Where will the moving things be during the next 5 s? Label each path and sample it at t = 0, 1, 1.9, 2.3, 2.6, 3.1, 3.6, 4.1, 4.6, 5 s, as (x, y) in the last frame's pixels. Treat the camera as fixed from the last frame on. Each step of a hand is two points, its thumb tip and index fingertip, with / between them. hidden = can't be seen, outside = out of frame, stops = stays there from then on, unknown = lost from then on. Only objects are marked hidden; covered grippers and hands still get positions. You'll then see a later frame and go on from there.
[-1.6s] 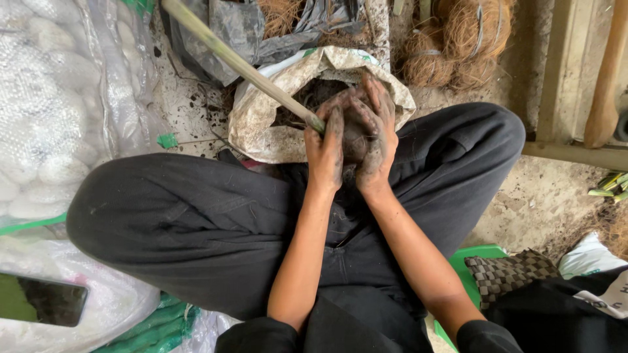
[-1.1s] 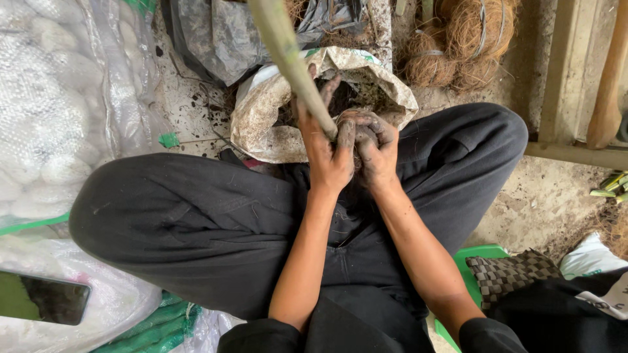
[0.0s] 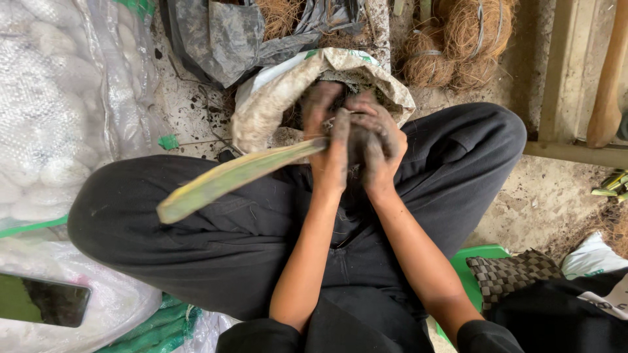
left hand: (344, 119)/(335, 93) (340, 117)/(352, 114) (340, 114)/(349, 107) (346, 117)/(352, 107) (345, 118)/(324, 80) (362, 124)/(359, 106) (381, 155)/(367, 100) (373, 145)/(381, 121) (353, 131)/(313, 85) (356, 120)/(359, 111)
right hand: (369, 136)/(355, 115) (372, 141)/(351, 109) (370, 147)/(357, 110) (412, 123)/(388, 69) (356, 138)/(350, 124) (407, 114)/(371, 76) (410, 95)/(367, 84) (398, 97)/(365, 84) (378, 118)/(355, 106) (372, 147)/(359, 118)

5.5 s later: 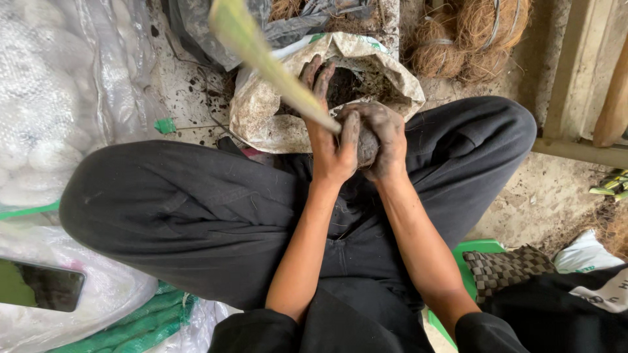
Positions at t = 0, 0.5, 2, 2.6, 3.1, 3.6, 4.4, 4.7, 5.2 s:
snake plant cutting with soil ball: (361, 143) (360, 141) (354, 129) (359, 143) (363, 139) (357, 135) (356, 133) (363, 136) (325, 137)
left hand: (354, 115)/(324, 71) (353, 113)/(363, 112) (335, 103)/(353, 97) (353, 117)/(324, 77) (361, 115)/(359, 91) (342, 105)/(354, 108) (342, 99)/(352, 109) (363, 115)/(337, 81) (321, 104)/(328, 96)
right hand: (377, 112)/(350, 107) (420, 100)/(388, 56) (379, 138)/(359, 97) (368, 130)/(358, 118) (406, 118)/(360, 88) (373, 144)/(368, 93) (367, 143)/(357, 106) (391, 119)/(364, 101) (403, 88)/(391, 73)

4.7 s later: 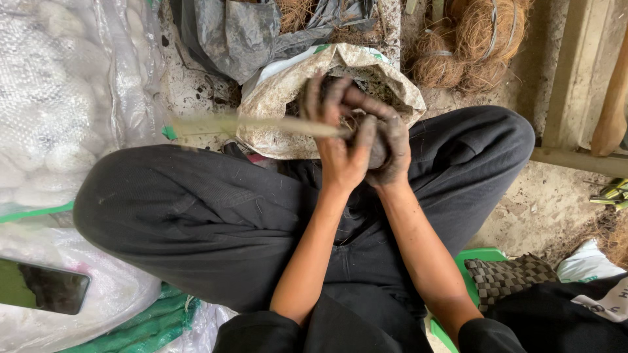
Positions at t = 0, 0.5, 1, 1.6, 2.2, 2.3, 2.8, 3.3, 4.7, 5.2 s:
snake plant cutting with soil ball: (365, 143) (327, 144) (309, 144) (314, 147) (324, 137) (316, 137) (334, 130) (346, 126) (347, 123) (343, 129)
clump of dark soil: hidden hidden hidden hidden (370, 90) (376, 92) (377, 99) (362, 107) hidden hidden
left hand: (366, 123)/(340, 89) (324, 112)/(331, 104) (300, 118)/(275, 100) (308, 122)/(299, 101) (319, 118)/(319, 109) (311, 124)/(312, 110) (310, 106)/(325, 101) (349, 114)/(338, 85) (348, 117)/(340, 88) (346, 123)/(337, 97)
right hand: (393, 127)/(366, 109) (405, 97)/(393, 82) (334, 110)/(338, 89) (319, 106)/(327, 80) (366, 97)/(366, 77) (375, 98)/(374, 80) (381, 104)/(388, 87) (361, 124)/(363, 115) (359, 127)/(353, 94) (358, 130)/(349, 100)

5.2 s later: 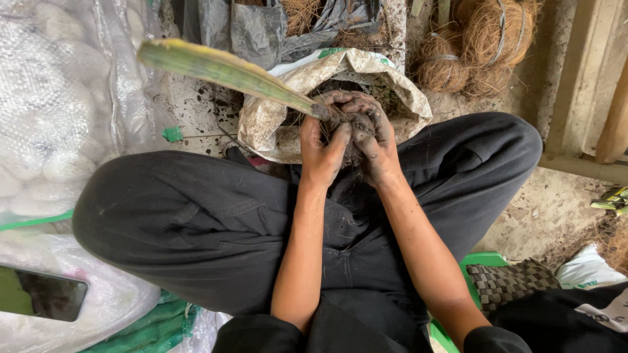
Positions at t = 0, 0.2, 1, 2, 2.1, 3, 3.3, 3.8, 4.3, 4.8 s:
snake plant cutting with soil ball: (346, 133) (349, 136) (352, 123) (354, 129) (349, 128) (351, 134) (356, 139) (352, 148) (361, 143) (357, 138)
left hand: (349, 127)/(340, 100) (350, 130)/(346, 101) (337, 111)/(331, 93) (362, 130)/(349, 103) (353, 127)/(340, 101) (330, 112)/(335, 114) (332, 114)/(339, 114) (317, 135)/(312, 89) (356, 116)/(362, 107) (343, 116)/(347, 112)
right hand: (362, 135)/(353, 104) (366, 125)/(357, 110) (350, 151)/(364, 94) (371, 137)/(369, 107) (369, 139)/(361, 111) (378, 133)/(365, 101) (422, 124)/(368, 96) (369, 136)/(351, 120) (434, 122)/(408, 89) (387, 110)/(357, 91)

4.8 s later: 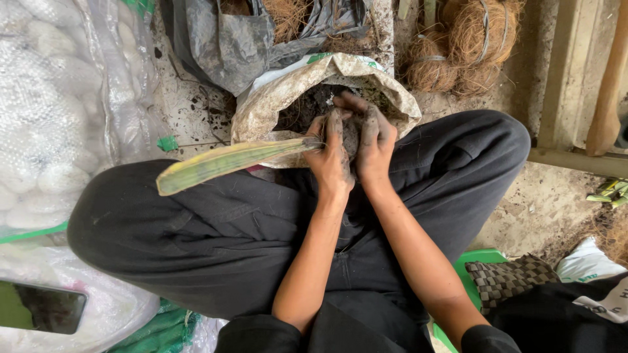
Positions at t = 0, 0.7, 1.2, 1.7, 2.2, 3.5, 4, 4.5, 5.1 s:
snake plant cutting with soil ball: (350, 140) (350, 141) (355, 143) (358, 151) (355, 146) (360, 146) (357, 158) (360, 149) (361, 152)
left hand: (336, 120)/(340, 115) (339, 112)/(328, 98) (354, 128)/(351, 120) (370, 128)/(353, 88) (342, 122)/(360, 116) (344, 128)/(353, 118) (351, 137)/(332, 91) (358, 125)/(362, 117) (355, 121)/(316, 91)
right hand: (378, 112)/(348, 94) (377, 134)/(351, 120) (399, 103)/(369, 79) (379, 124)/(347, 114) (380, 142)/(372, 91) (426, 134)/(388, 96) (372, 131)/(344, 127) (388, 139)/(366, 94) (376, 122)/(358, 115)

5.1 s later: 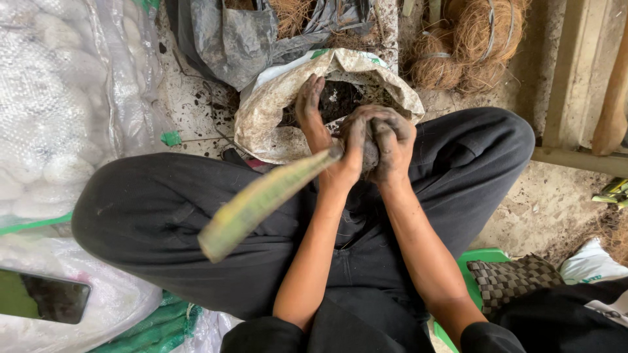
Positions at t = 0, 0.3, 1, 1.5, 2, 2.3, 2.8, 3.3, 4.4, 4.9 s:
snake plant cutting with soil ball: (363, 149) (363, 148) (363, 149) (363, 145) (363, 143) (364, 149) (366, 150) (366, 145) (360, 134) (360, 129)
left hand: (358, 118)/(319, 87) (357, 122)/(363, 113) (355, 114)/(343, 89) (357, 132)/(357, 95) (335, 120)/(374, 112) (353, 125)/(359, 120) (361, 128)/(342, 89) (358, 132)/(351, 101) (361, 116)/(348, 100) (375, 140)/(350, 96)
right hand: (379, 120)/(361, 112) (381, 142)/(363, 113) (383, 147)/(371, 131) (413, 117)/(362, 96) (389, 141)/(373, 123) (424, 140)/(398, 98) (393, 144)/(368, 127) (423, 128)/(374, 95) (399, 125)/(371, 92) (385, 127)/(378, 107)

